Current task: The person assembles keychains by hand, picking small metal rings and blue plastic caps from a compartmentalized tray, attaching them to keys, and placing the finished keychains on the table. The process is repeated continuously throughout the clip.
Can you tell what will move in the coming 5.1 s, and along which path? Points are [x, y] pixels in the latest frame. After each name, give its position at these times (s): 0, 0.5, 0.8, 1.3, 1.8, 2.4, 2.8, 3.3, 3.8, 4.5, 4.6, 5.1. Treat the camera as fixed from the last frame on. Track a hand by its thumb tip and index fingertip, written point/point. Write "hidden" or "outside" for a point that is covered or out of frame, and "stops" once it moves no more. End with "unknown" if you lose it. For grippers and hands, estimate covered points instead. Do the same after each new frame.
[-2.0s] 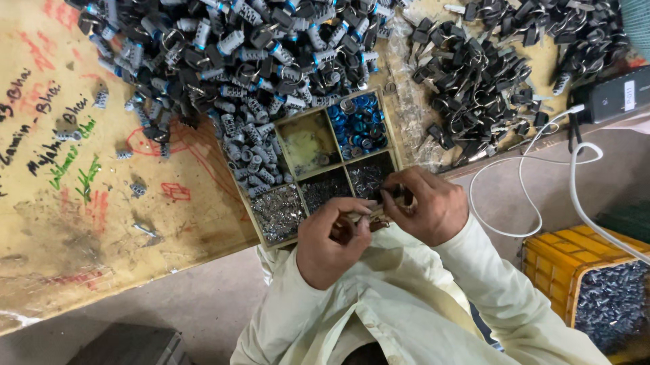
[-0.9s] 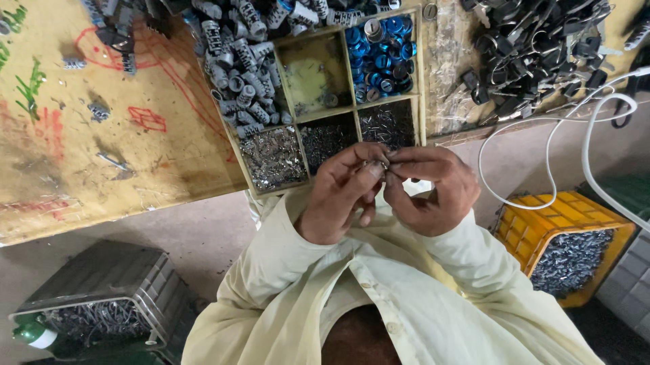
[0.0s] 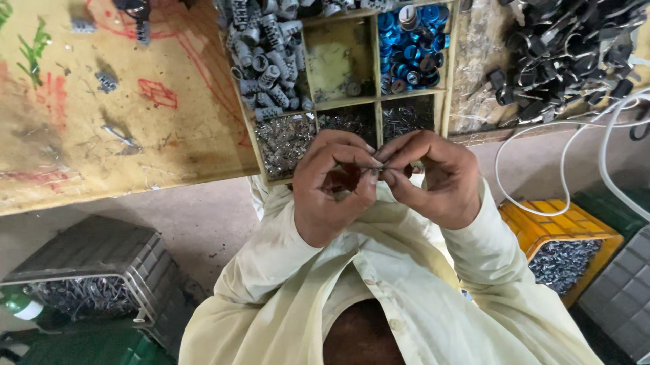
grey lock cylinder: hidden hidden hidden hidden hidden [346, 179] [354, 176] [340, 179] [365, 148] [359, 148] [366, 147] [404, 191]
small metal shutter piece: [374, 168] [328, 185] [294, 183] [293, 158] [293, 157] [332, 184] [342, 178] hidden hidden hidden hidden hidden
left hand: [372, 175]/[369, 164] [326, 192]/[327, 180] [287, 186]/[291, 180] [286, 166]/[285, 156] [290, 165]/[280, 152] [322, 193]/[318, 183] [340, 189]/[329, 180] [337, 190]/[318, 181] [452, 296]/[497, 297] [482, 346]/[494, 311] [497, 348]/[495, 301] [398, 223]/[400, 168]
right hand: [388, 177]/[393, 166] [343, 190]/[336, 183] [300, 198]/[284, 171] [321, 114]/[321, 97] [306, 110]/[312, 102] [357, 190]/[351, 166] [365, 176]/[362, 161] [356, 180]/[347, 175] [360, 150]/[378, 145] [352, 149]/[371, 146] [356, 151]/[370, 146] [384, 198]/[414, 191]

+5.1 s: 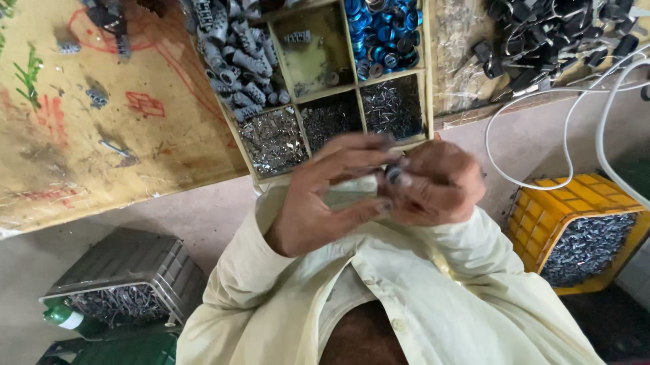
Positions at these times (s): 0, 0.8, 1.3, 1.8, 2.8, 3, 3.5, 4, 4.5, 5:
grey lock cylinder: [393, 173] [363, 167] [386, 152] [386, 169] [342, 176] [330, 211] hidden hidden hidden hidden
blue lock cap: hidden hidden [391, 160] [398, 172] [347, 176] [340, 212] hidden hidden hidden hidden
black-headed keys on a ring: hidden hidden hidden hidden [374, 177] [367, 214] [496, 37] [472, 71] stops
left hand: [386, 206]/[385, 148] [356, 192]/[365, 165] [379, 172]/[382, 134] [386, 186]/[392, 157] [342, 194]/[341, 172] [334, 221]/[339, 204] [310, 166]/[300, 142] [297, 160]/[290, 150] [298, 153]/[292, 144] [297, 168]/[289, 156]
right hand: [374, 182]/[402, 173] [463, 13]/outside [400, 166]/[397, 152] [466, 101]/[480, 68] [393, 185]/[378, 172] [386, 234]/[368, 219] [493, 71]/[502, 54] [349, 135]/[348, 126] [354, 143]/[358, 135] [359, 146]/[362, 136]

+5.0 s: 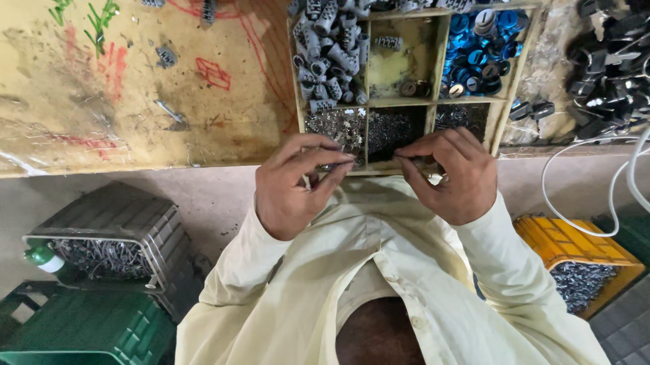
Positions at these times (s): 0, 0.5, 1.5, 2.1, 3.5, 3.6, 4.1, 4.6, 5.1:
small metal shutter piece: [351, 162] [384, 176] [403, 181] [409, 181] [383, 166] [396, 170] [420, 186] [417, 174] [367, 175]
left hand: [344, 171]/[340, 157] [377, 178]/[378, 164] [389, 191]/[395, 177] [399, 189]/[401, 175] [380, 178]/[381, 163] [386, 181]/[389, 167] [410, 195]/[411, 183] [406, 179]/[417, 169] [357, 188]/[356, 171]
right hand: [405, 161]/[411, 152] [411, 168]/[416, 161] [414, 187]/[428, 174] [456, 151]/[459, 141] [451, 133]/[456, 132] [435, 141]/[444, 139] [464, 161]/[470, 159] [425, 180]/[442, 177] [392, 192]/[382, 177]

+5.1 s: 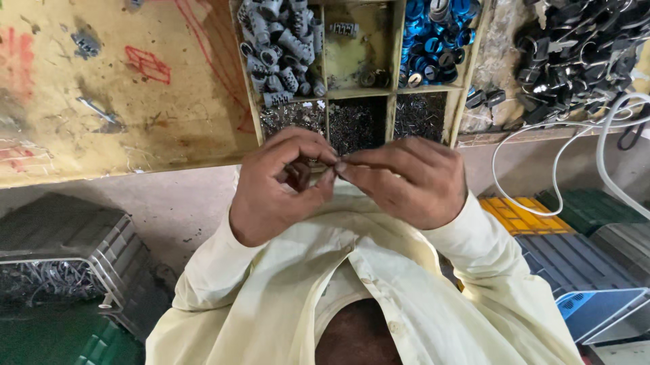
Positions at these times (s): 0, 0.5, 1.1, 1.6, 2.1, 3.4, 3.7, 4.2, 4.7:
grey lock cylinder: [343, 29] [384, 130] [372, 167] [379, 139] [349, 151] [381, 164] [382, 162] [370, 190] [389, 181]
blue lock cap: hidden hidden hidden hidden hidden [389, 164] [391, 162] [378, 197] [393, 187]
small metal shutter piece: [336, 166] [341, 164] [361, 168] hidden hidden hidden hidden hidden hidden
left hand: [326, 180]/[325, 162] [333, 174]/[330, 158] [359, 181]/[347, 165] [369, 167]/[362, 151] [348, 175]/[350, 150] [370, 184]/[382, 146] [367, 183]/[381, 159] [372, 209]/[383, 190] [383, 197]/[395, 172]
right hand: [362, 182]/[351, 168] [387, 142]/[385, 118] [379, 167]/[384, 154] [385, 153]/[397, 138] [418, 91]/[418, 82] [406, 160]/[401, 147] [397, 172]/[390, 148] [387, 202]/[375, 154] [503, 117]/[519, 91]

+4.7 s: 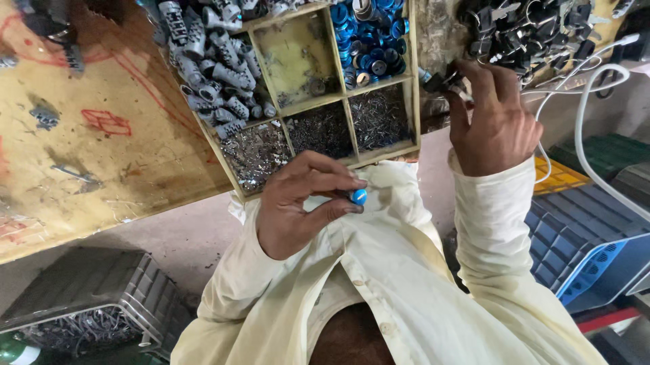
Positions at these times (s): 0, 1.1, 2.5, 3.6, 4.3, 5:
grey lock cylinder: [350, 194] [308, 189] [325, 155] [316, 148] hidden hidden
blue lock cap: [359, 197] [323, 187] [340, 150] [328, 142] hidden hidden
black-headed keys on a ring: [443, 79] [352, 180] [354, 145] [337, 138] hidden hidden
left hand: [352, 208]/[356, 183] [317, 200]/[317, 175] [345, 327]/outside [419, 254]/[424, 242] [272, 167]/[264, 157] [275, 185]/[272, 175]
right hand: [462, 98]/[469, 70] [369, 173]/[342, 174] [352, 149]/[353, 131] [346, 135]/[345, 120] [329, 95]/[328, 56] [322, 160]/[324, 149]

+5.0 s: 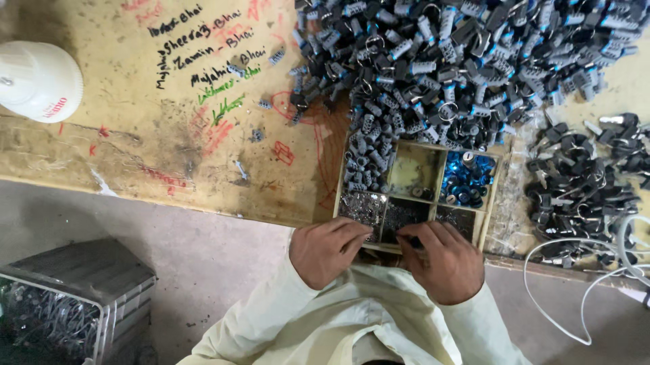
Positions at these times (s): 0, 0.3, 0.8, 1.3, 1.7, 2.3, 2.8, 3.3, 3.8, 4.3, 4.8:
left hand: [366, 239]/[367, 232] [360, 240]/[360, 225] [366, 240]/[354, 231] [365, 229]/[352, 222] [365, 236]/[356, 226] [368, 243]/[361, 230] [366, 253]/[362, 240] [397, 248]/[402, 239] [399, 248]/[408, 235] [396, 254]/[406, 243] [395, 257]/[402, 250]
right hand: [401, 239]/[408, 232] [398, 247]/[402, 237] [398, 246]/[401, 235] [394, 239]/[399, 231] [394, 244]/[397, 234] [395, 248]/[401, 239] [400, 253]/[405, 243] [420, 249]/[422, 244] [423, 251]/[419, 246] [414, 254]/[417, 248] [409, 261]/[417, 258]

